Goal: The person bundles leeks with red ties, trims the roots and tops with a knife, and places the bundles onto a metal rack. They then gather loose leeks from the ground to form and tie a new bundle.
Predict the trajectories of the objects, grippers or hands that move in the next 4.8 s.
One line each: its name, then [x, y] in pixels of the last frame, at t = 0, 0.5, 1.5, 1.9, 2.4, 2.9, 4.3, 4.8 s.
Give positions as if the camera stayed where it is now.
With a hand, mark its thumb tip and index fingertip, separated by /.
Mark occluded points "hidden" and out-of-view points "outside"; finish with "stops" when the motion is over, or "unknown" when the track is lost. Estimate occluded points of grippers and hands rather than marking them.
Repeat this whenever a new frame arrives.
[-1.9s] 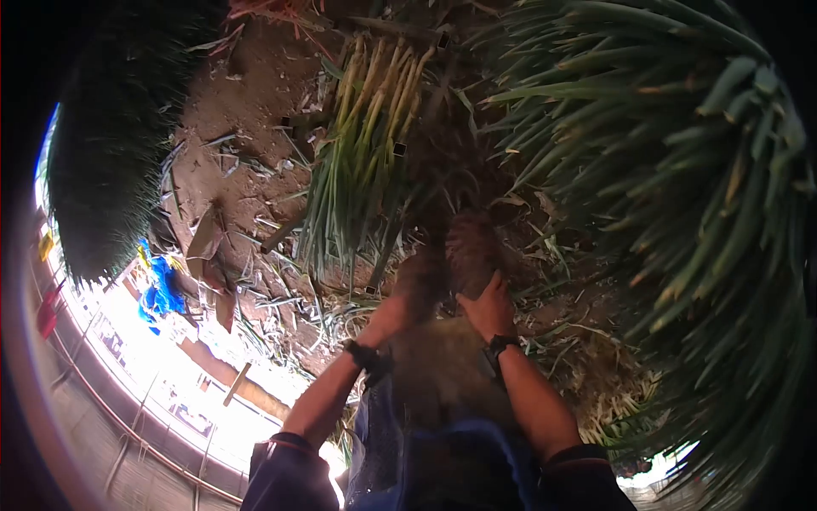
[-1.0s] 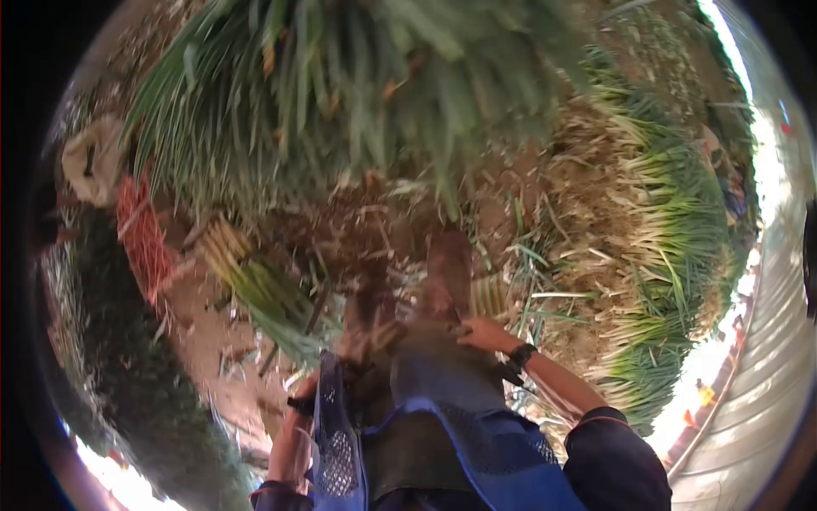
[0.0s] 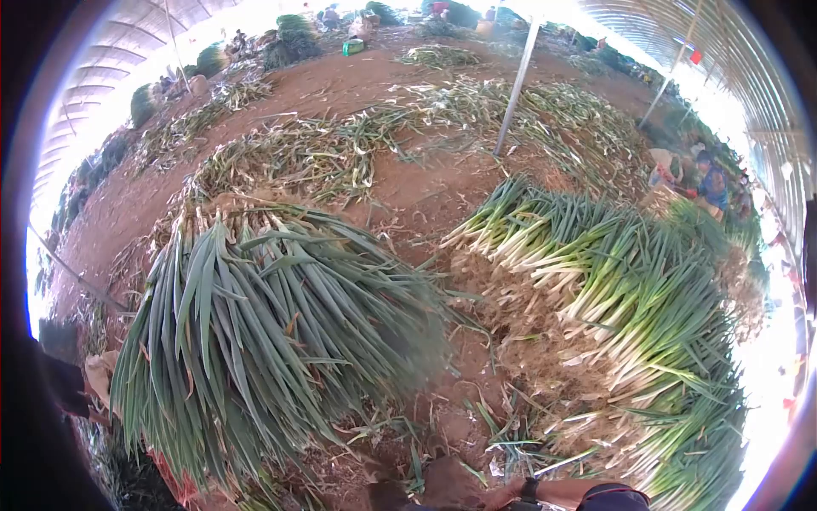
left hand: [370, 459]/[362, 446] [377, 455]/[369, 440] [408, 479]/[408, 470] [397, 454]/[398, 444] [395, 464]/[393, 458] [391, 466]/[387, 462] [360, 458]/[356, 451] [363, 463]/[362, 458]
right hand: [480, 492]/[473, 488] [493, 477]/[491, 469] [499, 477]/[489, 467] [503, 458]/[497, 447] [491, 460]/[488, 450] [481, 455]/[480, 444] [476, 443]/[484, 435] [467, 446]/[475, 437]

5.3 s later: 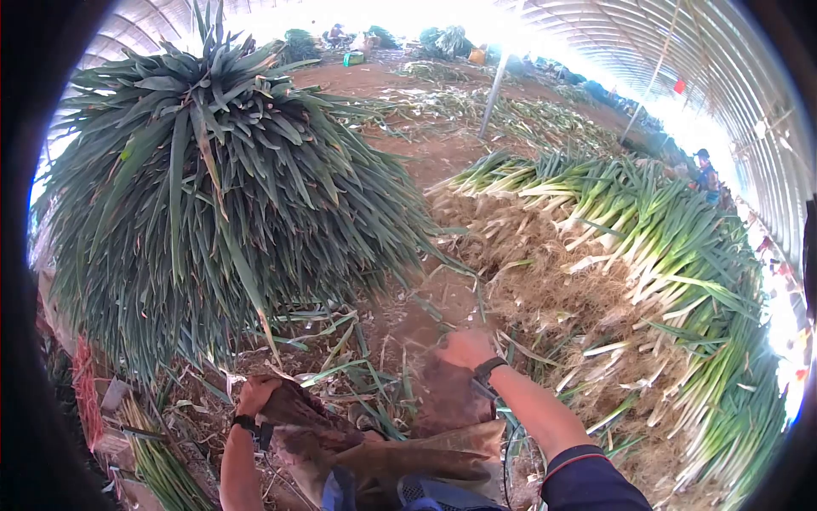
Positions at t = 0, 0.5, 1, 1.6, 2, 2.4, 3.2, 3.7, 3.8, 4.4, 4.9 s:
right hand: [440, 351]/[452, 345] [448, 347]/[459, 341] stops

